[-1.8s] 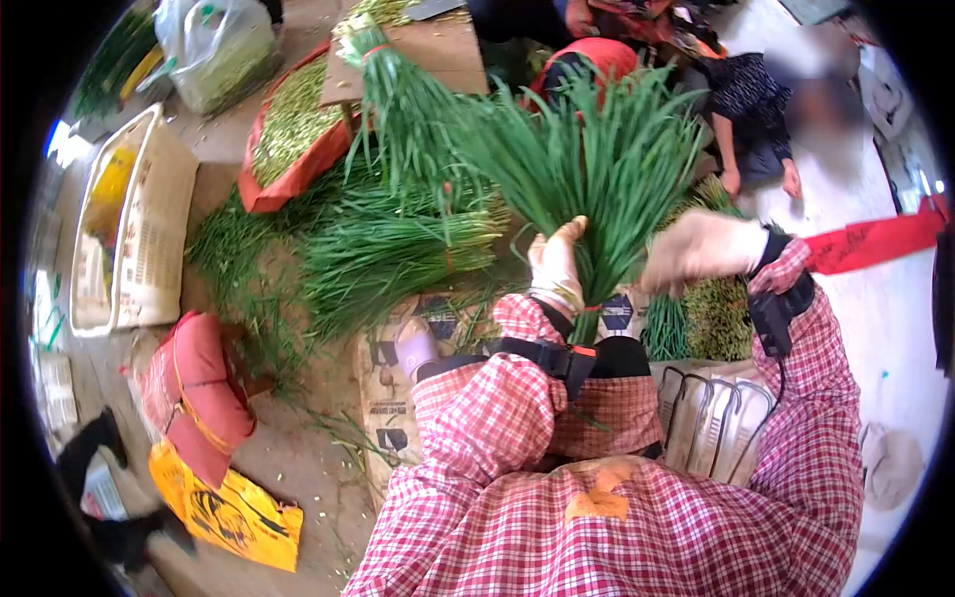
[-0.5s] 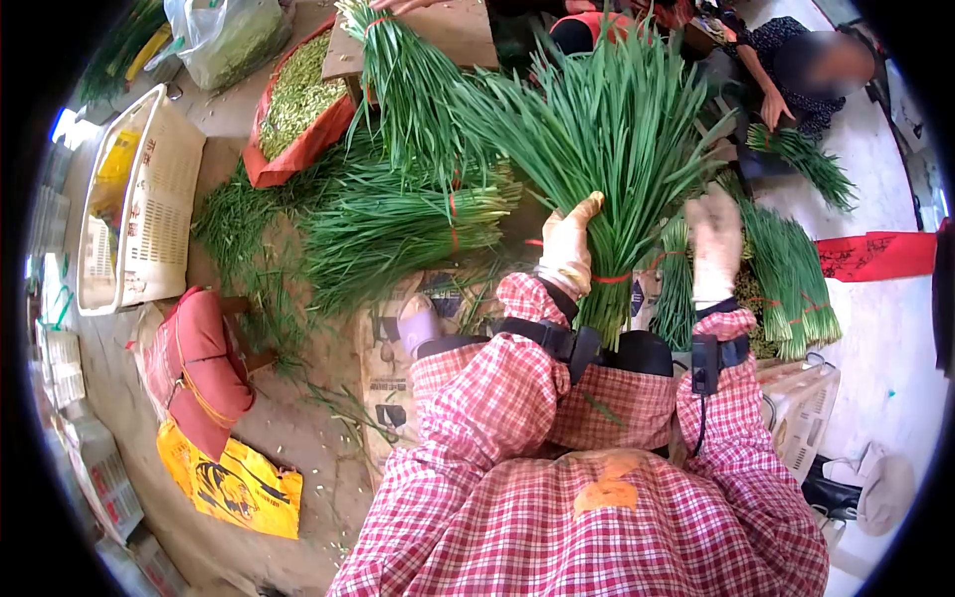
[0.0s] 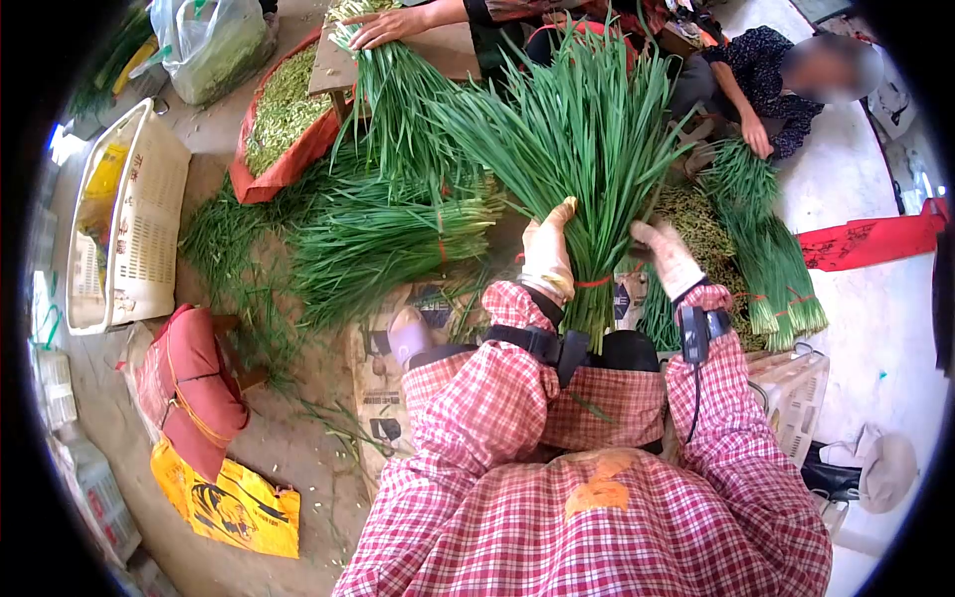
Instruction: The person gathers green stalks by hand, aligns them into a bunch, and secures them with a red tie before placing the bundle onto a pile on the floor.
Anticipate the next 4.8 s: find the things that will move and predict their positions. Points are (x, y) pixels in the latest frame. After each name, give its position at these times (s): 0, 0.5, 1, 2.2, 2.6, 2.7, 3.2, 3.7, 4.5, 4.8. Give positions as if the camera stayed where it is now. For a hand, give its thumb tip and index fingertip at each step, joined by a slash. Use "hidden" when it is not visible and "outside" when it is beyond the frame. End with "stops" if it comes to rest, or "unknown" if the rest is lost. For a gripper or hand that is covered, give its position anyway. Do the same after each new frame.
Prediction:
right hand: (639, 220)/(628, 219) (604, 204)/(608, 195) (608, 202)/(616, 201) (725, 178)/(725, 169) (677, 158)/(659, 106) (674, 166)/(657, 116) (662, 164)/(649, 119) (696, 121)/(683, 107) (694, 119)/(693, 127) (672, 158)/(665, 141)

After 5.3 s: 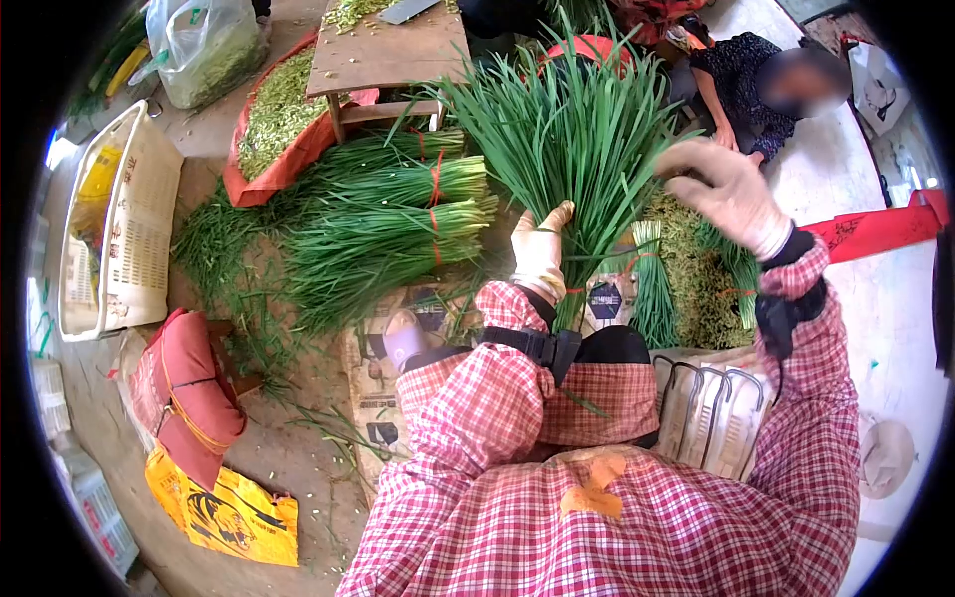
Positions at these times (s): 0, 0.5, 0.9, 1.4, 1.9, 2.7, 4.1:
bundle of green stalks with red tie: (573, 173) (570, 173) (573, 169) (571, 169) (597, 160) (562, 171) (589, 137)
left hand: (569, 204)/(558, 198) (570, 201)/(558, 191) (570, 203)/(557, 194) (553, 195)/(551, 194) (574, 184)/(575, 171) (545, 193)/(549, 197) (559, 178)/(554, 165)
right hand: (681, 187)/(664, 167) (624, 153)/(622, 126) (611, 167)/(609, 150) (678, 253)/(681, 205) (590, 201)/(602, 176) (655, 172)/(657, 164) (597, 179)/(607, 150)

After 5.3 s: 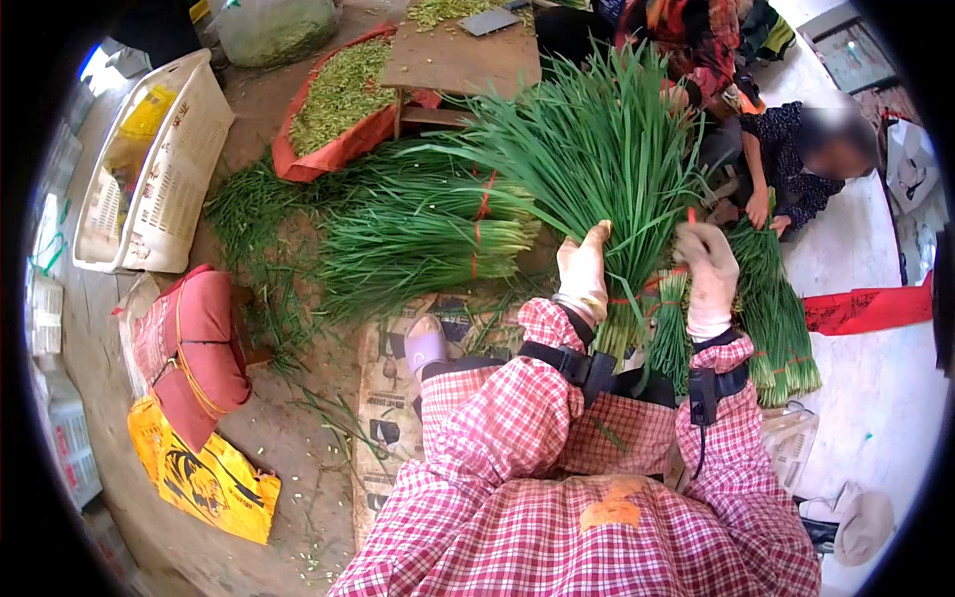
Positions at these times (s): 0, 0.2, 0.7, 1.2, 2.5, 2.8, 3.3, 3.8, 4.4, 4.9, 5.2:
bundle of green stalks with red tie: (604, 187) (603, 186) (596, 193) (604, 199) (630, 204) (627, 211) (636, 217) (614, 196) (487, 86) (425, 216) (566, 92)
left hand: (605, 223)/(600, 223) (612, 228)/(602, 218) (615, 230)/(603, 218) (603, 228)/(595, 222) (584, 208)/(595, 205) (621, 226)/(614, 221) (611, 228)/(618, 227) (539, 191)/(552, 183) (625, 303)/(629, 300) (624, 350)/(623, 336) (624, 335)/(611, 333)
right hand: (684, 236)/(680, 228) (631, 160)/(625, 152) (609, 147)/(619, 150) (650, 166)/(646, 171) (661, 227)/(658, 209) (646, 240)/(655, 221) (680, 237)/(669, 226) (639, 282)/(630, 262) (489, 95)/(467, 50) (490, 221)/(475, 186) (558, 269)/(554, 259)

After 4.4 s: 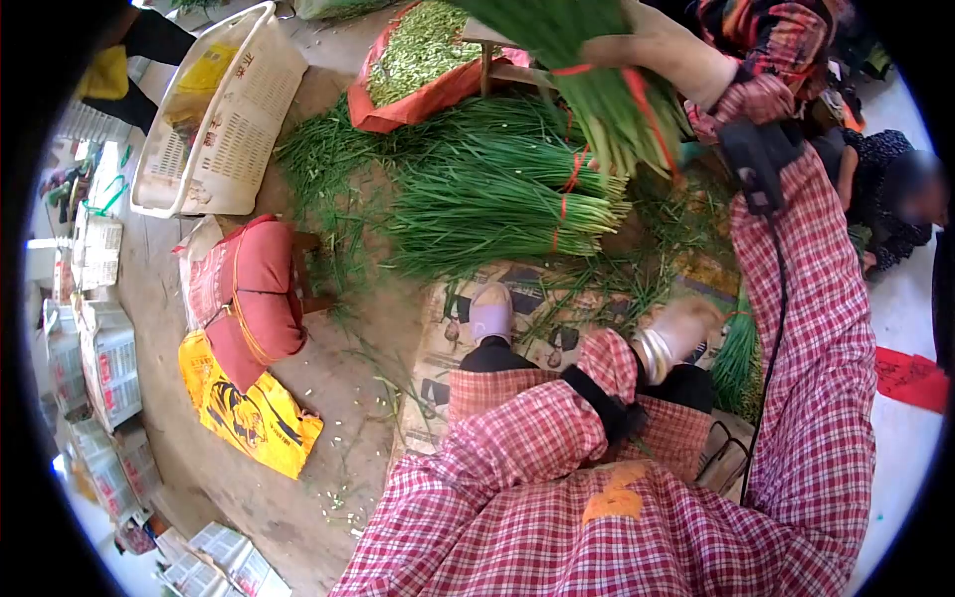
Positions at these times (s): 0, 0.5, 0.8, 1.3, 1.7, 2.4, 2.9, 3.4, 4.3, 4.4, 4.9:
bundle of green stalks with red tie: (585, 52) (507, 185) (663, 64) stops
bundle of green stalks with red tie: (827, 376) (827, 376) (827, 376) (827, 376) (827, 376) (840, 378) (836, 373) (826, 312) (766, 240) (768, 253) (762, 257)
left hand: (704, 320)/(709, 316) (692, 375)/(695, 356) (696, 357)/(684, 350) (684, 352)/(693, 358) (716, 361)/(716, 350) (696, 339)/(692, 332) (697, 343)/(694, 335) (758, 363)/(760, 351) (759, 272)/(751, 255) (747, 263)/(750, 260) (746, 270)/(755, 272)
right hand: (588, 66)/(561, 9) (577, 196)/(565, 157) (642, 262)/(639, 250) (692, 366)/(690, 370) (744, 345)/(747, 339) (813, 406)/(833, 406) (817, 412)/(838, 400) (828, 402)/(824, 382) (765, 291)/(765, 293) (778, 301)/(771, 300) (824, 313)/(832, 299)

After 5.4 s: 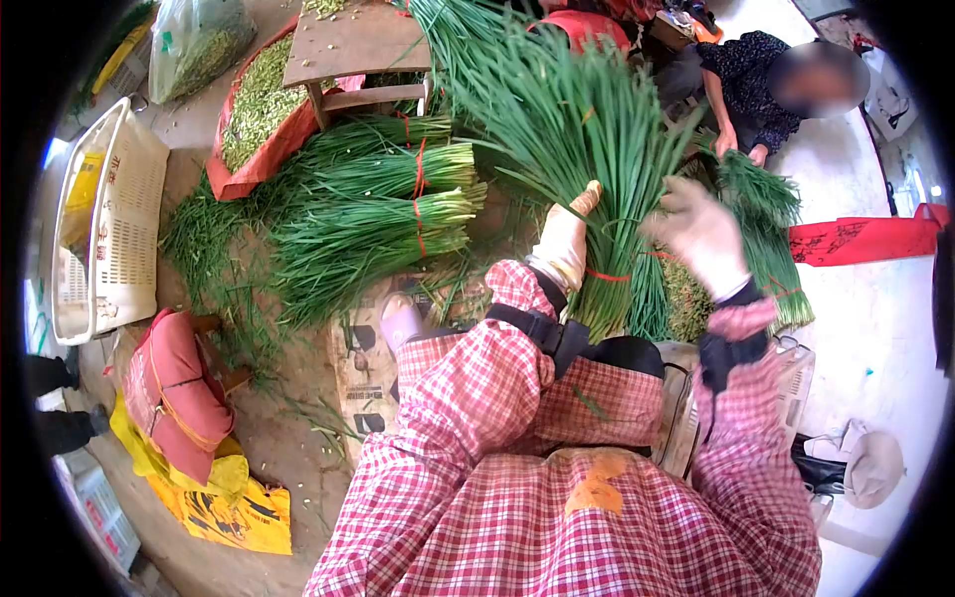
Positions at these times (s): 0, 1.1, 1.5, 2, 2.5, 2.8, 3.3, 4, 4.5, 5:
left hand: (597, 186)/(607, 184) (605, 196)/(613, 196) (592, 188)/(602, 189) (591, 186)/(605, 187) (607, 189)/(608, 178) (593, 186)/(598, 185) (602, 194)/(599, 188) (590, 199)/(599, 199) (604, 207)/(607, 205) (589, 204)/(597, 203)
right hand: (649, 213)/(665, 187) (679, 169)/(680, 157) (627, 194)/(632, 189) (611, 187)/(621, 177) (612, 216)/(637, 182) (625, 211)/(639, 181) (618, 215)/(638, 187) (649, 203)/(671, 188) (601, 143)/(586, 125) (656, 232)/(663, 207)

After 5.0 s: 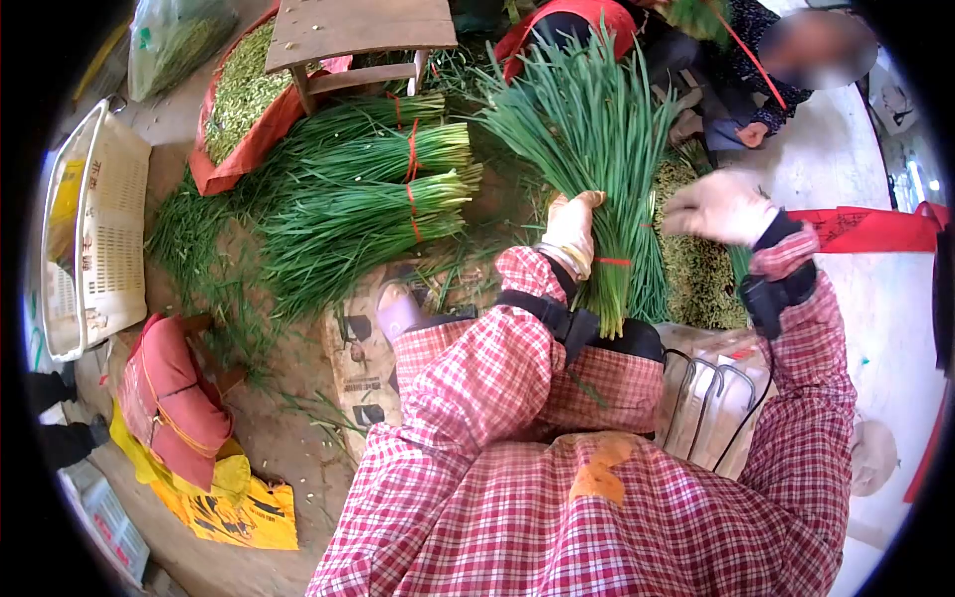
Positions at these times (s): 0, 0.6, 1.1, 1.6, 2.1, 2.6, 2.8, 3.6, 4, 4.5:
bundle of green stalks with red tie: (600, 164) (612, 147) (610, 152) (599, 147) (596, 146) (594, 150) (596, 149) (595, 154) (605, 161) (606, 157)
right hand: (667, 222)/(673, 194) (635, 192)/(636, 178) (680, 184)/(679, 171) (625, 134)/(637, 110) (601, 139)/(622, 133) (797, 117)/(790, 133) (723, 168)/(719, 159) (694, 139)/(701, 148) (677, 163)/(663, 129) (626, 181)/(637, 180)

